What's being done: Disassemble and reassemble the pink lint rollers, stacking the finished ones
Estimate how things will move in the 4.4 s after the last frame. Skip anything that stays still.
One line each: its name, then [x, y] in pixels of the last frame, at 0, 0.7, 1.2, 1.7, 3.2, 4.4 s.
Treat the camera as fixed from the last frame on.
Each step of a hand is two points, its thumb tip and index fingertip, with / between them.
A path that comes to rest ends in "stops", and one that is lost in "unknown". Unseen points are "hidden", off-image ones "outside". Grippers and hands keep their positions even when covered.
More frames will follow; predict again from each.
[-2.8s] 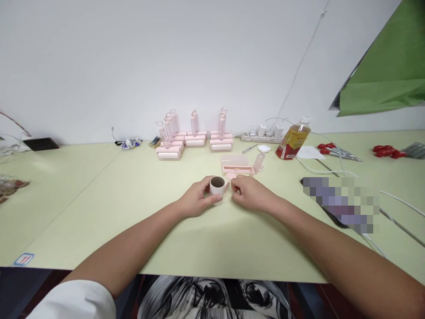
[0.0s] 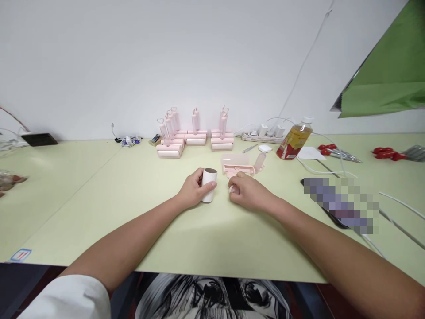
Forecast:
pink round end cap: [232, 189] [226, 179] [222, 181] [223, 183] hidden hidden
left hand: [217, 183]/[209, 181] [223, 194]/[222, 183] [225, 195]/[224, 186] [226, 197]/[226, 186] [214, 181]/[203, 169] [211, 195]/[211, 183]
right hand: [234, 192]/[231, 191] [230, 180]/[222, 176] [225, 185]/[221, 178] [225, 186]/[222, 180] [235, 184]/[231, 174] [229, 183]/[234, 184]

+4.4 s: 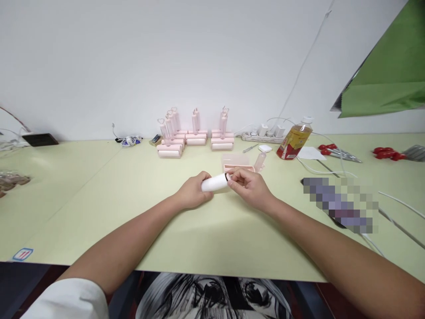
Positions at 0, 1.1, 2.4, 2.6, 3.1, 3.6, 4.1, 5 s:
white adhesive roll: [214, 183] [208, 173] [213, 186] [214, 187] [211, 187] [214, 188] [216, 186] [212, 187]
pink round end cap: [229, 178] [214, 165] hidden hidden hidden hidden hidden hidden
pink lint roller frame: [238, 168] [238, 168] [217, 204] [219, 203] [215, 198] stops
left hand: [211, 195]/[212, 183] [215, 182]/[207, 181] [217, 184]/[219, 173] [218, 186]/[221, 176] [215, 189]/[222, 174] [215, 194]/[225, 179] [216, 192]/[227, 177] [213, 194]/[224, 181]
right hand: [229, 183]/[234, 184] [249, 174]/[246, 170] [225, 188]/[226, 187] [226, 184]/[226, 185] [223, 186]/[225, 187] [225, 182]/[222, 195] [227, 180]/[222, 192] [224, 179]/[226, 188]

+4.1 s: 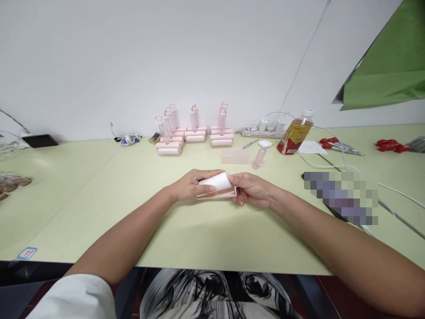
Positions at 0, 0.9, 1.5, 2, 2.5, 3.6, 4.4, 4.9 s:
white adhesive roll: [215, 183] [212, 184] [211, 180] [201, 169] [199, 170] [204, 172] [207, 169] [194, 161]
pink lint roller frame: [218, 193] [215, 193] [214, 190] [209, 174] [208, 174] [212, 177] [214, 173] [203, 165]
translucent pink roller handle: [260, 157] [260, 157] [260, 155] [260, 154] [230, 179] [225, 181] [226, 179] [215, 175]
left hand: [216, 189]/[226, 173] [213, 191]/[224, 177] [212, 184]/[219, 172] [210, 177]/[208, 166] [205, 175]/[207, 168] [211, 178]/[211, 169] [213, 174]/[203, 156] [223, 172]/[221, 188]
right hand: [226, 176]/[222, 188] [223, 175]/[226, 184] [232, 169]/[236, 174] [256, 156]/[259, 154] [226, 185]/[221, 175] [228, 185]/[219, 179] [225, 181]/[225, 176] [221, 189]/[223, 183]

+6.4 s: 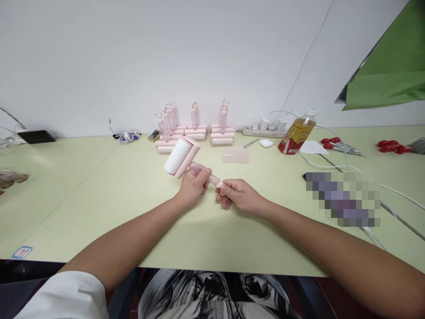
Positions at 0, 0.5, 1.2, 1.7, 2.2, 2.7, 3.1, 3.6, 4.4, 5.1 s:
white adhesive roll: [177, 155] [179, 155] [190, 152] [218, 159] [224, 165] [226, 166] [226, 166] [226, 168] [230, 171] [229, 173]
pink lint roller frame: [187, 159] [190, 157] [196, 159] [217, 169] [221, 173] [223, 175] [222, 174] [223, 175] [225, 177] [225, 182]
translucent pink roller handle: [204, 174] [206, 174] [210, 177] [211, 187] [212, 190] [213, 191] [213, 191] [213, 190] [213, 191] [213, 194]
pink handle cap with loop: [221, 186] [224, 188] [222, 195] [203, 211] [201, 212] [201, 214] [202, 213] [201, 213] [198, 214] [197, 216]
translucent roller cover: [235, 156] [235, 156] [235, 156] [242, 160] [233, 155] [232, 155] [230, 158] [229, 161] [235, 163] [233, 167]
left hand: [210, 169]/[206, 181] [214, 172]/[208, 179] [216, 177]/[211, 184] [217, 190]/[212, 191] [218, 193]/[216, 193] [217, 196]/[216, 195] [218, 194]/[216, 194] [218, 195]/[215, 194] [220, 197]/[213, 194] [220, 201]/[214, 197]
right hand: [217, 185]/[219, 193] [221, 190]/[233, 198] [224, 183]/[228, 192] [242, 166]/[242, 157] [245, 155]/[244, 155] [245, 156]/[243, 155] [242, 160]/[239, 157] [242, 164]/[237, 158] [248, 171]/[238, 156] [246, 179]/[232, 156]

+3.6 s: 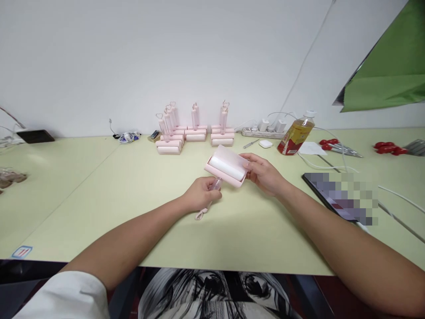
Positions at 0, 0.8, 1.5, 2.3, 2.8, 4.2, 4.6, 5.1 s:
white adhesive roll: [226, 168] [231, 171] [229, 174] [234, 186] hidden hidden hidden hidden
pink lint roller frame: [223, 175] [225, 178] [226, 182] [227, 191] [226, 191] [226, 170] [228, 172] [227, 156]
translucent pink roller handle: [213, 191] [213, 191] [214, 194] [210, 201] [211, 201] [219, 181] [228, 161] [228, 142]
pink handle cap with loop: [202, 213] [197, 214] [198, 217] [192, 214] [193, 214] hidden [227, 147] [230, 126]
translucent roller cover: [230, 161] [235, 163] [233, 168] [240, 182] [235, 185] [230, 164] [229, 179] [227, 162]
left hand: [218, 195]/[215, 194] [220, 197]/[214, 194] [221, 201]/[214, 197] [224, 186]/[221, 197] [225, 184]/[219, 198] [221, 181]/[219, 190] [215, 173]/[215, 168] [215, 162]/[215, 155]
right hand: [242, 165]/[237, 159] [248, 172]/[238, 157] [247, 179]/[232, 157] [238, 182]/[228, 160] [227, 181]/[222, 162] [230, 180]/[229, 158] [232, 172]/[230, 169] [238, 165]/[241, 155]

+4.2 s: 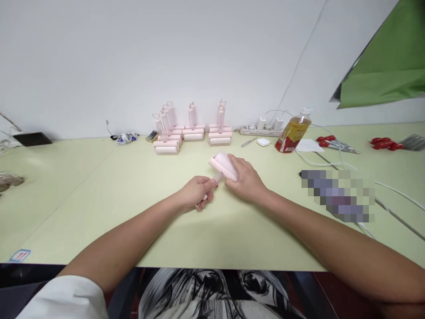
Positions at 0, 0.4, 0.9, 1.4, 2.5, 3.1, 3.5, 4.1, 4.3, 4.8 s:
pink lint roller frame: [222, 169] [225, 171] [223, 155] [224, 141] stops
translucent pink roller handle: [215, 181] [224, 161] [224, 141] [224, 127] stops
pink handle cap with loop: hidden [222, 147] [225, 126] [224, 114] stops
translucent roller cover: [226, 163] [226, 178] [223, 161] [225, 147] stops
pink lint roller: [193, 134] [193, 134] [193, 134] [193, 134] [198, 133] [200, 135] [227, 167] [237, 160] [234, 163] [223, 166]
pink lint roller: [194, 127] [194, 127] [194, 127] [194, 127] [197, 126] [202, 125] [217, 151] [187, 161] stops
translucent roller cover: hidden hidden hidden hidden [196, 137] [200, 140] [229, 171] [239, 163] [235, 166] [225, 168]
left hand: [218, 180]/[217, 189] [212, 173]/[213, 167] [212, 161]/[212, 155] [218, 148]/[214, 138] [199, 129]/[194, 129] [200, 123]/[197, 131] [209, 154]/[209, 151] [184, 160]/[186, 159] [205, 164]/[202, 156] [212, 163]/[213, 166]
right hand: [227, 179]/[226, 157] [229, 172]/[227, 168] [235, 164]/[238, 154] [231, 168]/[233, 158] [230, 173]/[228, 165] [227, 171]/[226, 163] [227, 164]/[221, 161] [236, 157]/[234, 153] [232, 164]/[229, 157] [223, 173]/[219, 160]

